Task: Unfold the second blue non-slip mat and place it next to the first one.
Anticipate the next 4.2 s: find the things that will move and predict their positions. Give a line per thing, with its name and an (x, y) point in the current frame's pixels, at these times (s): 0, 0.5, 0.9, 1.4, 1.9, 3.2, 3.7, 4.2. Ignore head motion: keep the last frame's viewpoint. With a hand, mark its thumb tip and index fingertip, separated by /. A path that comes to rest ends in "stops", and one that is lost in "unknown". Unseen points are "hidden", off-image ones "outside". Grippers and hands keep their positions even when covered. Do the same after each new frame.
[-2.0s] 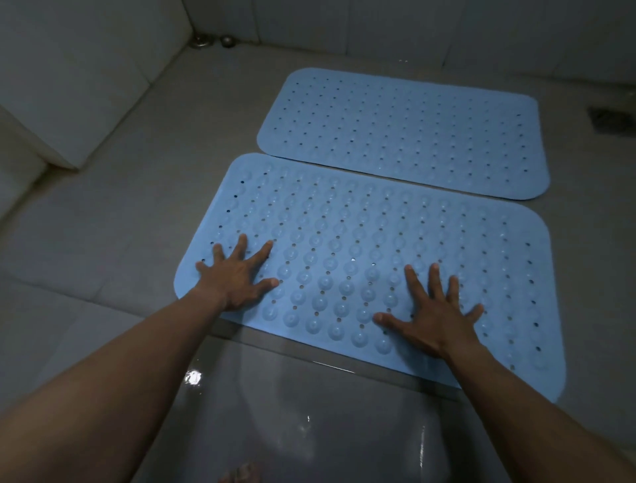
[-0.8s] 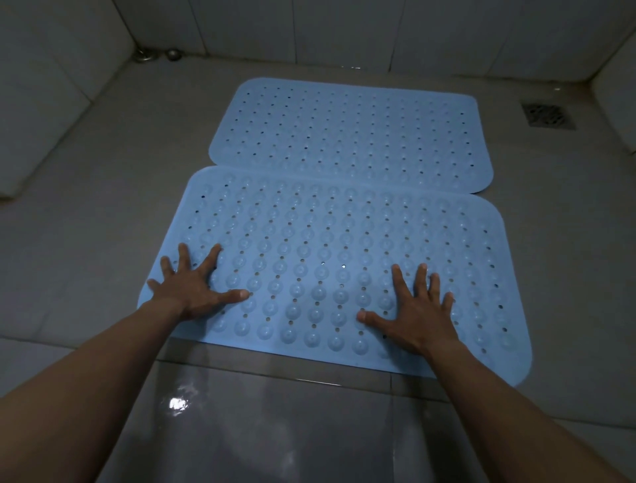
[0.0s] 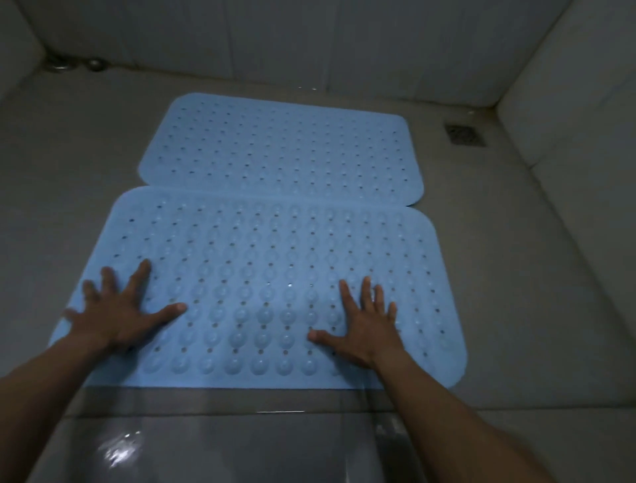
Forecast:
left hand: (182, 305)/(145, 263) (186, 306)/(148, 266) (161, 279)/(134, 257) (153, 243)/(128, 231) (165, 228)/(155, 203) (177, 223)/(162, 197) (173, 216)/(162, 194) (175, 216)/(159, 192)
right hand: (310, 333)/(345, 279) (315, 334)/(347, 280) (308, 303)/(342, 273) (239, 246)/(256, 219) (190, 225)/(201, 199) stops

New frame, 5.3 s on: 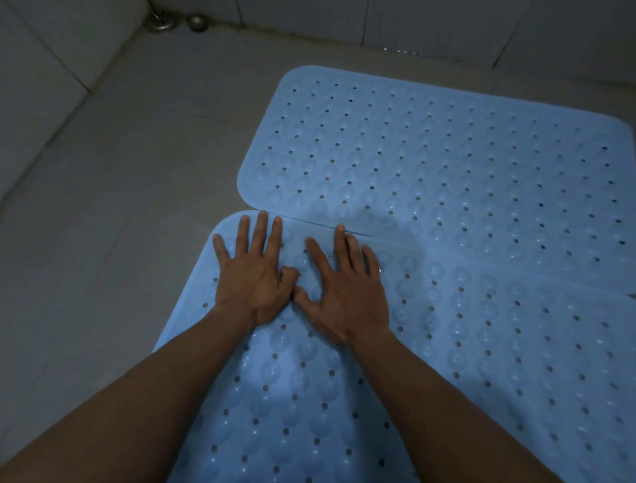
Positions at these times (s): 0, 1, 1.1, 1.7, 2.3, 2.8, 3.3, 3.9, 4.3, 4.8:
left hand: (290, 263)/(275, 218) (311, 245)/(298, 210) (347, 252)/(334, 217) (490, 316)/(470, 262) (486, 317)/(472, 263) (449, 321)/(435, 262) (246, 384)/(234, 326) (251, 385)/(232, 326) (254, 389)/(232, 322) (495, 460)/(471, 382)
right hand: (296, 283)/(313, 236) (442, 317)/(454, 274) (488, 324)/(503, 284) (553, 313)/(566, 298) (558, 310)/(598, 277) (506, 336)/(552, 296) (283, 402)/(320, 351) (283, 400)/(318, 349) (302, 410)/(322, 350) (553, 464)/(590, 415)

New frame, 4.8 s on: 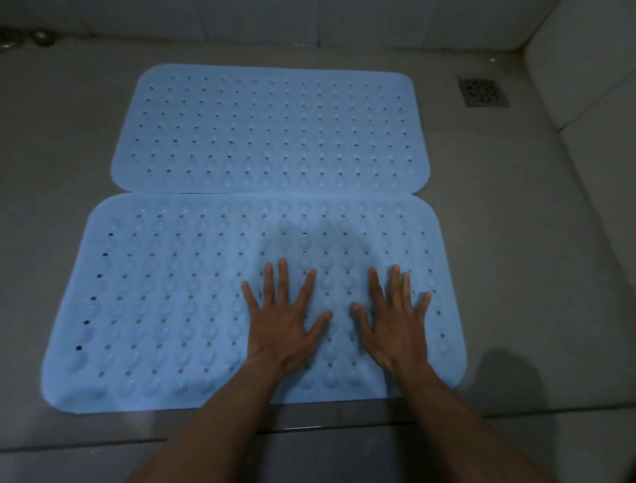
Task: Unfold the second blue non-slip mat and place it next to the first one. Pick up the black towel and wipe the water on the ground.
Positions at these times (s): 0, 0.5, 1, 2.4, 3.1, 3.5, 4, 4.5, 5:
left hand: (325, 312)/(307, 271) (355, 319)/(333, 279) (355, 316)/(331, 276) (365, 269)/(343, 224) outside unknown
right hand: (359, 303)/(379, 268) (374, 307)/(394, 275) (375, 306)/(392, 275) (406, 276)/(427, 241) outside unknown

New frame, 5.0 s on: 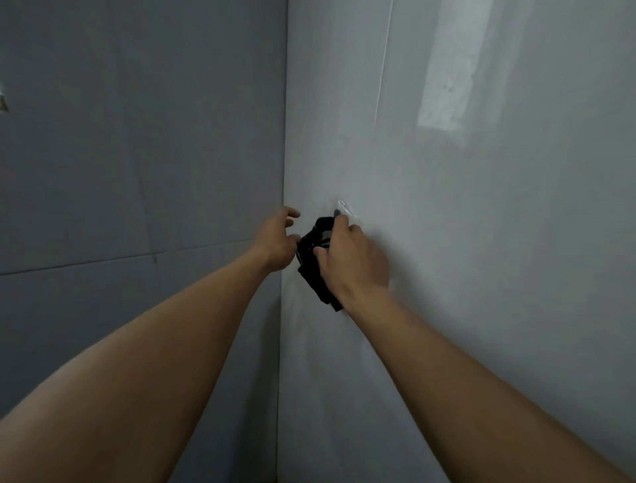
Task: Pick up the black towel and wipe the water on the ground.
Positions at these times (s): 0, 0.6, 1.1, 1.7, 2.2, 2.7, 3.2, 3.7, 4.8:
black striped towel: (320, 261) (297, 252) (100, 330) outside outside outside outside outside outside
left hand: (296, 237)/(297, 218) (260, 215)/(261, 213) outside/(2, 247) unknown
right hand: (321, 242)/(338, 221) (335, 246)/(333, 230) (124, 306)/(137, 308) outside outside outside outside outside outside

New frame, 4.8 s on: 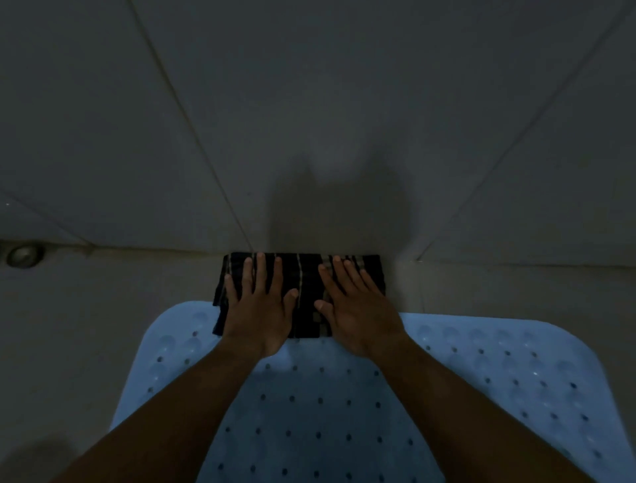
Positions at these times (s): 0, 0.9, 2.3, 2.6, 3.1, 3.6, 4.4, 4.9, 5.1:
black striped towel: (301, 293) (341, 295) (451, 293) (488, 290) (502, 296) (512, 295) outside outside outside
left hand: (292, 287)/(275, 253) (339, 291)/(319, 267) (461, 297)/(431, 265) (500, 300)/(471, 265) (511, 305)/(485, 268) (519, 306)/(497, 267) outside outside outside
right hand: (317, 300)/(323, 260) (368, 295)/(371, 262) (488, 294)/(478, 267) (526, 303)/(516, 263) (535, 310)/(528, 267) (551, 307)/(549, 274) outside outside outside

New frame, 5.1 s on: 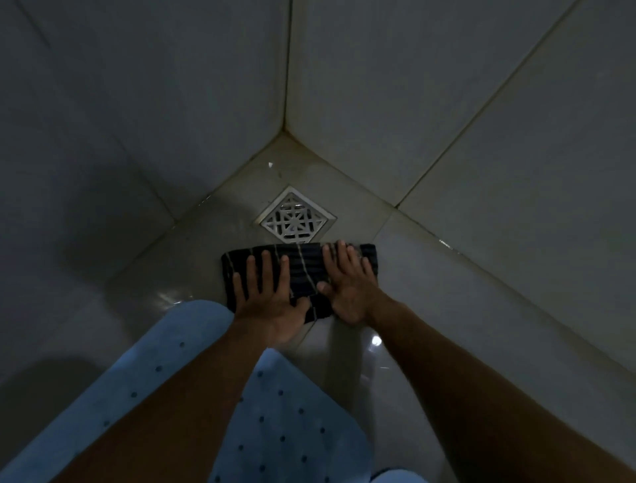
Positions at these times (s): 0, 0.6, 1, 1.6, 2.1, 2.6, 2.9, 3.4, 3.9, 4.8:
black striped towel: (300, 280) (347, 293) (383, 310) (384, 311) (381, 311) (402, 329) (452, 364) (462, 375) (458, 374) (552, 459)
left hand: (306, 293)/(284, 253) (357, 306)/(320, 275) (388, 321)/(353, 299) (378, 315)/(338, 297) (374, 312)/(337, 296) (402, 336)/(366, 322) (460, 373)/(414, 360) (463, 381)/(426, 367) (462, 381)/(423, 368) (560, 472)/(518, 461)
right hand: (319, 278)/(326, 242) (366, 292)/(352, 258) (398, 295)/(381, 266) (398, 297)/(384, 262) (395, 298)/(380, 265) (409, 316)/(386, 290) (458, 346)/(432, 321) (471, 356)/(446, 330) (469, 355)/(442, 330) (561, 448)/(531, 414)

